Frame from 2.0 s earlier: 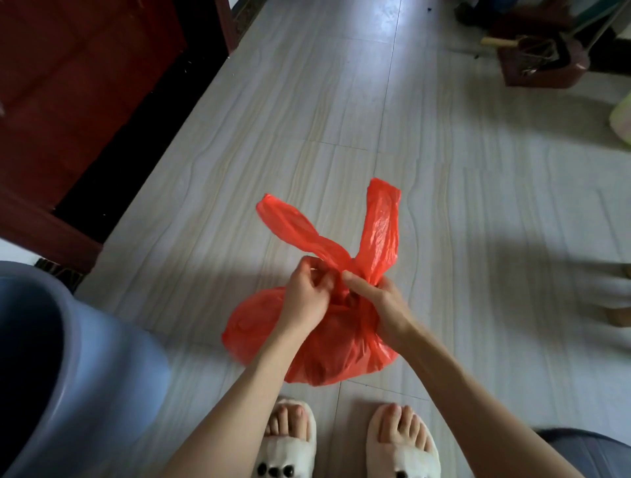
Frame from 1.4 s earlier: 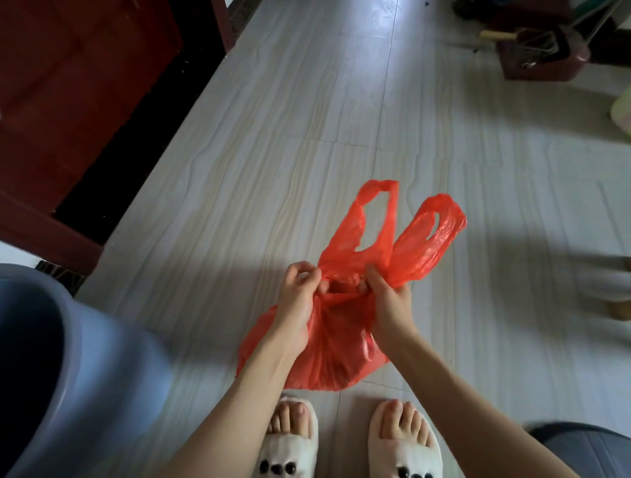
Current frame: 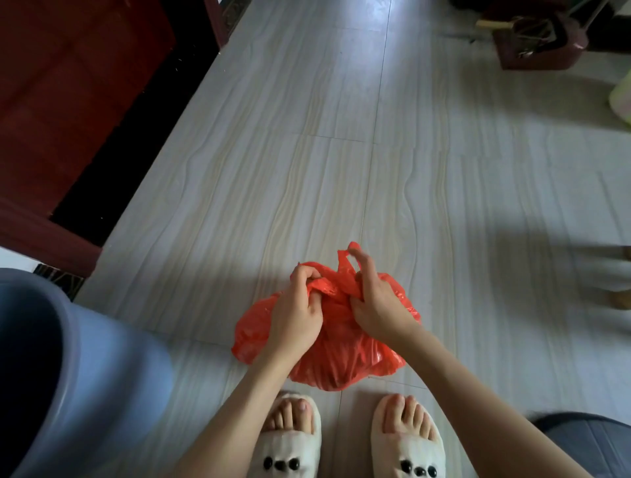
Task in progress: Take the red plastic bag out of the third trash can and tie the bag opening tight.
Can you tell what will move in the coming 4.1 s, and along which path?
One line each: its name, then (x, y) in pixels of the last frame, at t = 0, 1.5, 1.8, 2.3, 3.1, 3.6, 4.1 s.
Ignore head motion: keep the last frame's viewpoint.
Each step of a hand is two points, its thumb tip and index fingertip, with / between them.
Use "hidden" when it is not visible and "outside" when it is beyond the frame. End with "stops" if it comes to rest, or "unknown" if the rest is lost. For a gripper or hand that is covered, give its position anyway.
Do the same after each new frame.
red plastic trash bag: (335, 330) (325, 324) (326, 322) (335, 332) (350, 319) (357, 322) (347, 344)
left hand: (316, 286)/(322, 275) (296, 264)/(306, 286) (248, 291)/(255, 291) (243, 272)/(277, 280) (352, 263)/(356, 259) (367, 280)/(341, 268) (333, 279)/(340, 295)
right hand: (359, 291)/(346, 252) (372, 276)/(356, 274) (402, 301)/(391, 296) (411, 300)/(400, 275) (399, 271)/(394, 265) (386, 246)/(381, 227) (384, 267)/(383, 274)

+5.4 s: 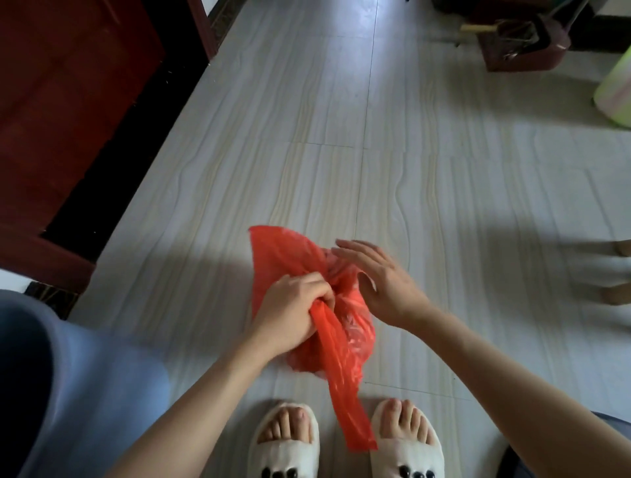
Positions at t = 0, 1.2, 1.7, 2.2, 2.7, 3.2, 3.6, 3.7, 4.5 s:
red plastic trash bag: (325, 301) (329, 328) (330, 322) (341, 319) (349, 325) (344, 329) (334, 302) (340, 276) hidden
left hand: (322, 308)/(328, 305) (313, 307)/(318, 300) (314, 324)/(332, 322) (337, 297)/(333, 292) (297, 320)/(306, 315) (292, 308)/(303, 301) (292, 286)/(300, 267) (300, 250)/(303, 228) unknown
right hand: (361, 277)/(332, 256) (327, 302)/(320, 286) (342, 299)/(345, 291) (361, 297)/(359, 288) (384, 297)/(383, 304) (372, 307)/(355, 290) (346, 305)/(338, 283) (356, 272)/(346, 245) unknown

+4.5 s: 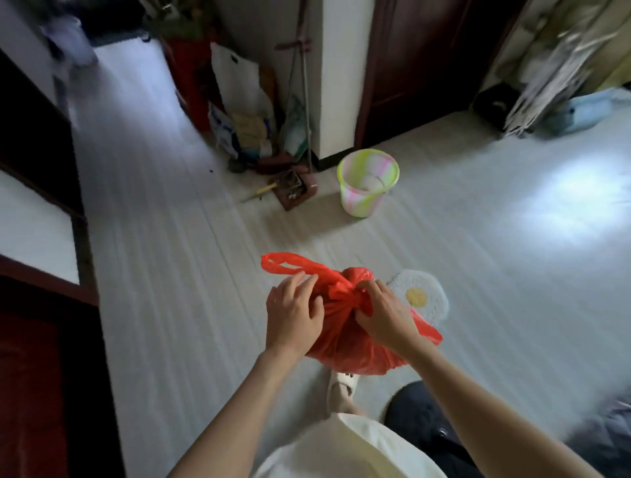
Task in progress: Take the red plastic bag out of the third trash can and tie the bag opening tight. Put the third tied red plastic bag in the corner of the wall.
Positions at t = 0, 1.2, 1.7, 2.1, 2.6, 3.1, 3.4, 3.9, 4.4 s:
red plastic trash bag: (347, 323) (607, 95) outside outside outside outside outside outside outside
left hand: (317, 296)/(314, 280) (608, 67)/(608, 74) outside outside outside outside outside outside outside
right hand: (358, 308)/(357, 283) (629, 94)/outside outside outside outside outside outside outside outside

